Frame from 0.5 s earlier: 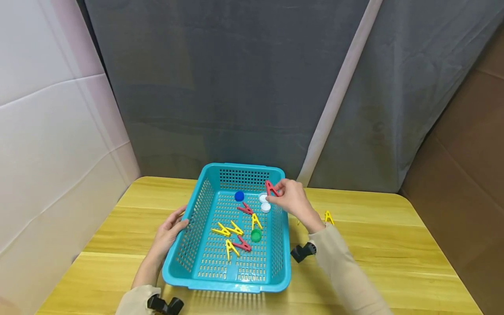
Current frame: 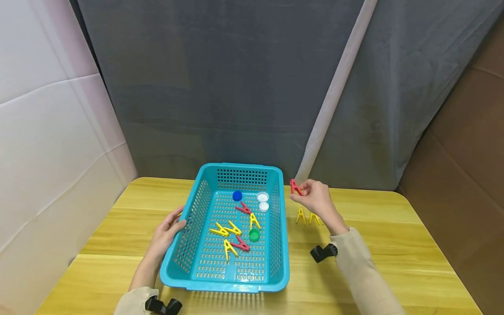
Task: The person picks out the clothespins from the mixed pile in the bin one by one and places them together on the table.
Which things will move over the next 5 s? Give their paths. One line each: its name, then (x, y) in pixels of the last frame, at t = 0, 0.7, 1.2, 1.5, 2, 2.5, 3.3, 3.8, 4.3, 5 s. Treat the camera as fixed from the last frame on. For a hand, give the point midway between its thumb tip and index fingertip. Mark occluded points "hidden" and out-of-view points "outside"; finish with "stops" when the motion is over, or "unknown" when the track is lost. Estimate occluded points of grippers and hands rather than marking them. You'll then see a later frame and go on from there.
red clothespin: (295, 186) (327, 195) (338, 204) (340, 209) (341, 215) (340, 217) stops
right hand: (284, 194) (317, 201) (327, 210) (328, 216) (330, 222) (329, 224) (325, 208) (304, 193) (275, 187) (244, 192)

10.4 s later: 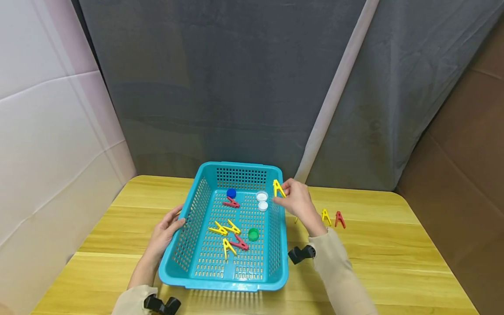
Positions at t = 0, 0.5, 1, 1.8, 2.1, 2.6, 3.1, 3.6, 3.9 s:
yellow clothespin: (278, 188) (297, 197) (303, 216) (300, 230) (300, 232) (299, 233) (299, 233) hidden hidden
right hand: (267, 194) (285, 202) (291, 221) (288, 237) (288, 240) (288, 232) (279, 200) (251, 189) (235, 190)

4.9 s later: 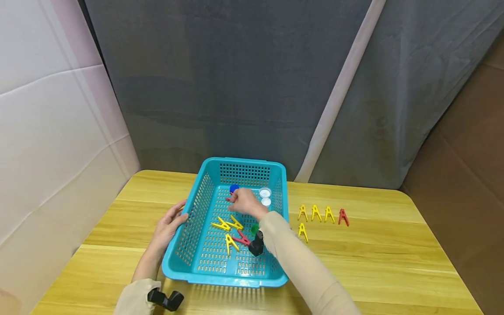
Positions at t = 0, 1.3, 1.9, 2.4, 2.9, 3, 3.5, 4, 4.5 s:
yellow clothespin: (237, 224) (235, 225) (235, 225) (233, 222) (232, 220) (232, 220) (231, 216) (233, 205) (245, 195)
right hand: (219, 206) (227, 214) (225, 218) (232, 216) (228, 216) (229, 216) (231, 216) (228, 209) (239, 201)

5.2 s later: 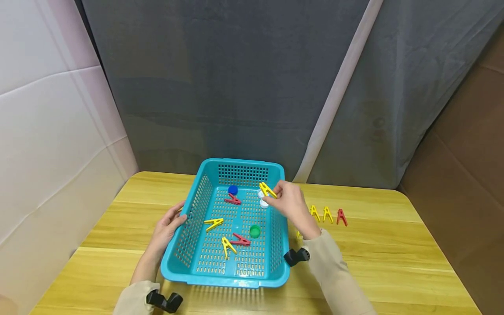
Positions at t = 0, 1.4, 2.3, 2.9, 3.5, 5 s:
yellow clothespin: (267, 190) (320, 218) (317, 230) stops
right hand: (258, 197) (310, 225) (307, 238) (305, 228) (291, 203) (242, 191)

